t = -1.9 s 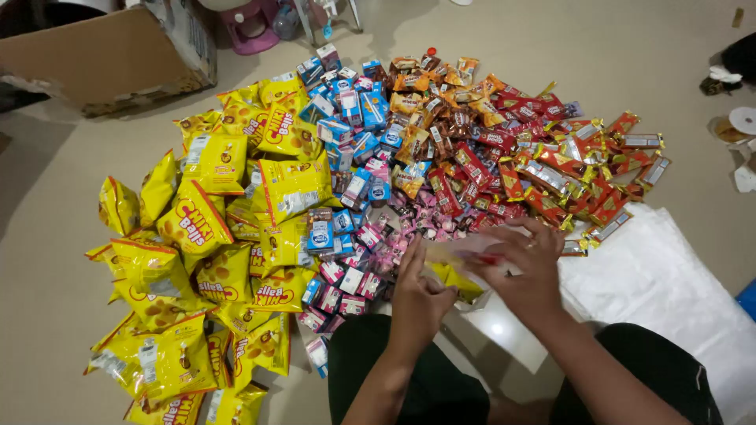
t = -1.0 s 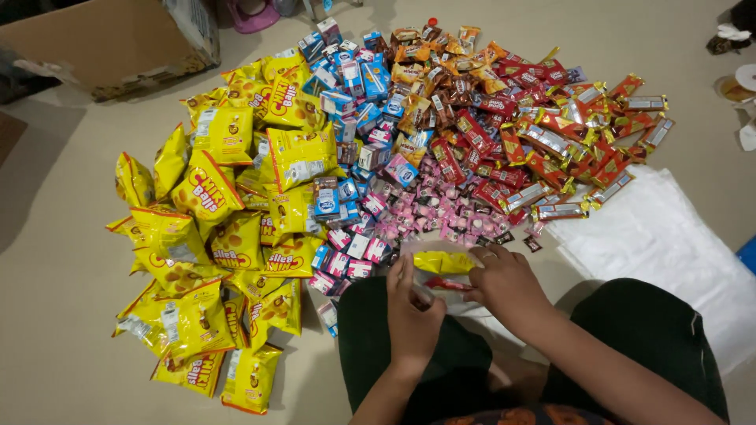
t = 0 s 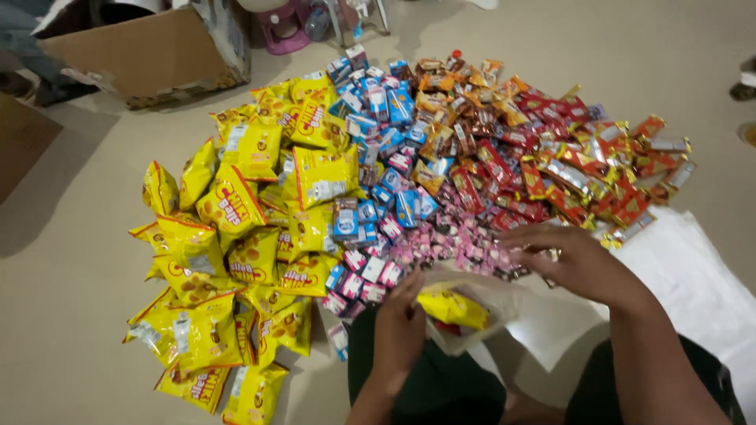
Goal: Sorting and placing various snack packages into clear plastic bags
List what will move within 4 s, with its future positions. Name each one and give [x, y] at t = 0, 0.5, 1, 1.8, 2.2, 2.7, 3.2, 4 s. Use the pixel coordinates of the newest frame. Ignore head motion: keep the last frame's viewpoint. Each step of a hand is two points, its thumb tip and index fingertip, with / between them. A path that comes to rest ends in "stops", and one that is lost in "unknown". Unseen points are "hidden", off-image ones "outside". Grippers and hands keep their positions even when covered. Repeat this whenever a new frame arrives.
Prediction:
clear plastic bag: [467, 309] [467, 287] [489, 296] [493, 305] [496, 309] [478, 291] [472, 278] [378, 340]
small orange snack packet: [429, 179] [431, 175] [473, 183] [477, 260] [481, 314] [478, 305] [471, 290] hidden
yellow Chiki Balls bag: [455, 309] [464, 298] [473, 300] [488, 319] [494, 324] [468, 320] [463, 302] [387, 367]
left hand: [415, 308]/[424, 275] [433, 307]/[441, 282] [439, 316]/[448, 268] [469, 323]/[461, 271] [467, 327]/[459, 274] [426, 297]/[411, 264] [455, 325]/[444, 263] [356, 371]/[333, 345]
right hand: [515, 259]/[499, 248] [437, 176]/[450, 175] [489, 185]/[487, 186] [502, 311]/[503, 308] [510, 295]/[512, 288] [634, 321]/[635, 313] [581, 339]/[575, 332] [458, 329]/[443, 292]

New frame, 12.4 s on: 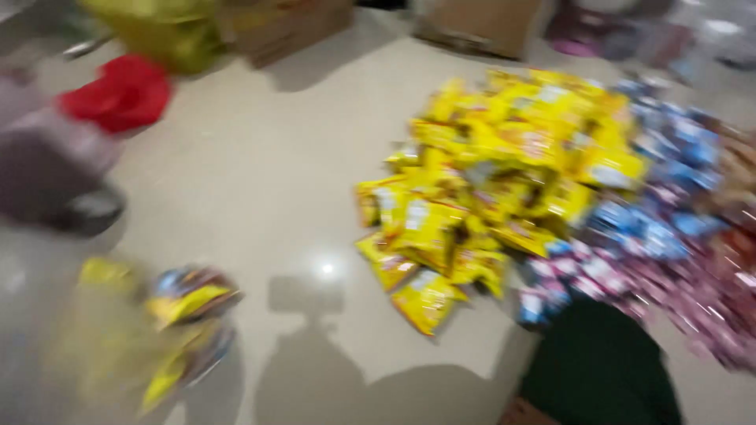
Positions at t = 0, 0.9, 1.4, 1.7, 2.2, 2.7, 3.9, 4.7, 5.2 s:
blue and pink milk carton: hidden hidden hidden hidden hidden hidden hidden [602, 275] [710, 307]
right hand: outside outside outside outside outside [714, 389]/[722, 372] outside outside outside

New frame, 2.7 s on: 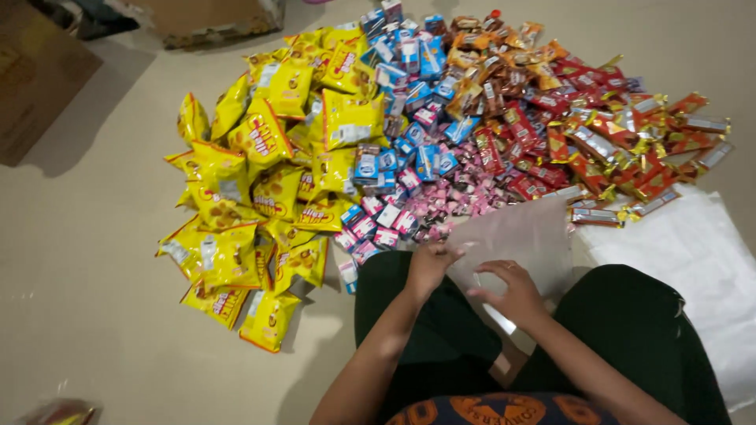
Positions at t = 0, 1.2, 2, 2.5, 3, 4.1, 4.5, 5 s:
clear plastic bag: [517, 254] [477, 269] [510, 253] [499, 258] [504, 272] [536, 250] [528, 265] [524, 285]
blue and pink milk carton: hidden hidden [400, 219] [442, 227] [471, 262] [503, 249] [510, 270] hidden
left hand: [461, 252]/[455, 256] [433, 257]/[434, 231] [418, 226]/[416, 217] [429, 219]/[423, 204] [477, 263]/[451, 220] [491, 235]/[505, 233] [476, 283]/[486, 248] [496, 289]/[496, 284]
right hand: [478, 286]/[478, 271] [514, 267]/[523, 276] [509, 256]/[526, 267] [493, 252]/[505, 262] [495, 266]/[504, 275] [596, 229]/[599, 242] [582, 249]/[586, 256] [572, 271]/[570, 264]

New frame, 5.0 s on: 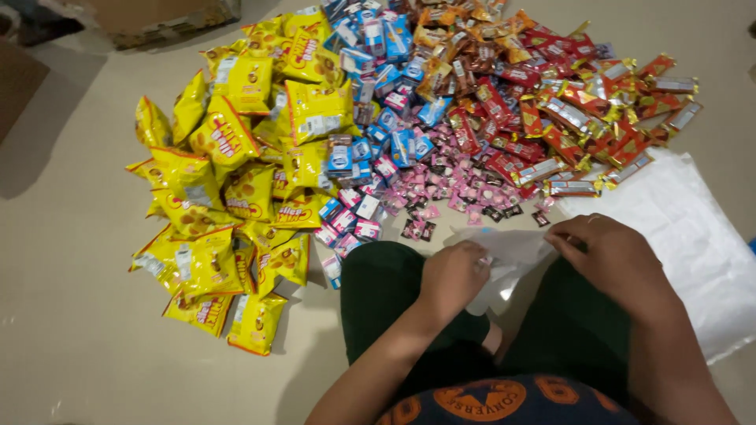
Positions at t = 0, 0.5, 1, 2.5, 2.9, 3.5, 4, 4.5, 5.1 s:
clear plastic bag: [508, 260] [512, 209] [511, 209] [493, 232] [483, 234] [476, 232] [456, 251] stops
small pink and brown candies: [541, 217] hidden hidden [533, 211] [535, 193] [487, 195] hidden hidden hidden
yellow Chiki Balls bag: [283, 260] [283, 260] [283, 260] [283, 260] [283, 260] [283, 260] [283, 260] [287, 258] [389, 200]
left hand: [481, 266]/[480, 262] [482, 212]/[488, 184] [496, 224]/[490, 199] [453, 231]/[457, 199] [436, 226]/[449, 199] [445, 221]/[456, 191] [424, 207]/[421, 182] [286, 253]/[278, 270] [387, 231]/[369, 197]
right hand: [554, 241]/[552, 235] [556, 192]/[563, 171] [513, 215]/[535, 173] [518, 216]/[529, 199] [532, 191]/[536, 195] [486, 199]/[482, 188] [532, 181]/[538, 150] [579, 185]/[591, 162] [437, 198]/[423, 169]

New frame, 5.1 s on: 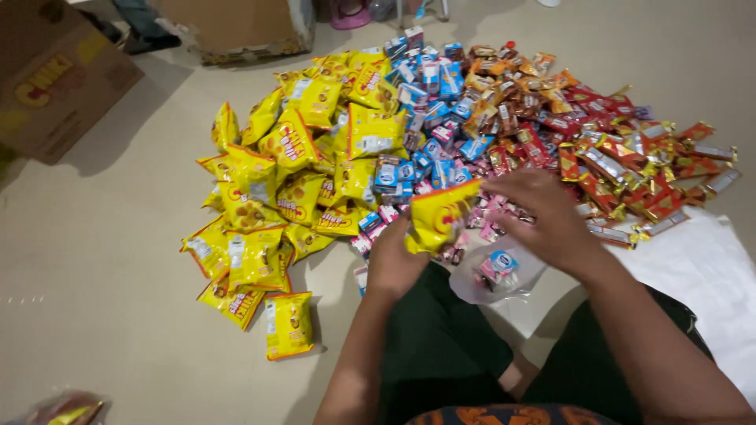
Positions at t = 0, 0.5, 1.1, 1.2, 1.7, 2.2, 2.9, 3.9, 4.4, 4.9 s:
clear plastic bag: [499, 272] [499, 272] [499, 272] [499, 272] [512, 283] [511, 270] [527, 232] [538, 241] [535, 248] [543, 240]
yellow Chiki Balls bag: [442, 216] [459, 243] [545, 202] [594, 202] [519, 249] [512, 263] [514, 239] [526, 244] [523, 252] [526, 242]
orange and gold wafer bar: [611, 234] [611, 234] [611, 234] [611, 234] [611, 234] [611, 234] [611, 234] [581, 233] [520, 245] [524, 239]
left hand: [433, 247]/[418, 214] [446, 265]/[430, 225] [472, 245]/[438, 174] [446, 216]/[430, 200] [476, 253]/[477, 234] [484, 264]/[488, 232] [499, 250]/[492, 212] [515, 258]/[503, 208] [516, 265]/[502, 213] [508, 269]/[498, 216]
right hand: [491, 217]/[482, 189] [489, 228]/[491, 212] [566, 237]/[581, 209] [602, 236]/[633, 213] [547, 274]/[564, 262] [521, 283]/[533, 264] [598, 187]/[590, 170] [602, 236]/[618, 208] [566, 243]/[562, 242] [544, 195]/[545, 185]

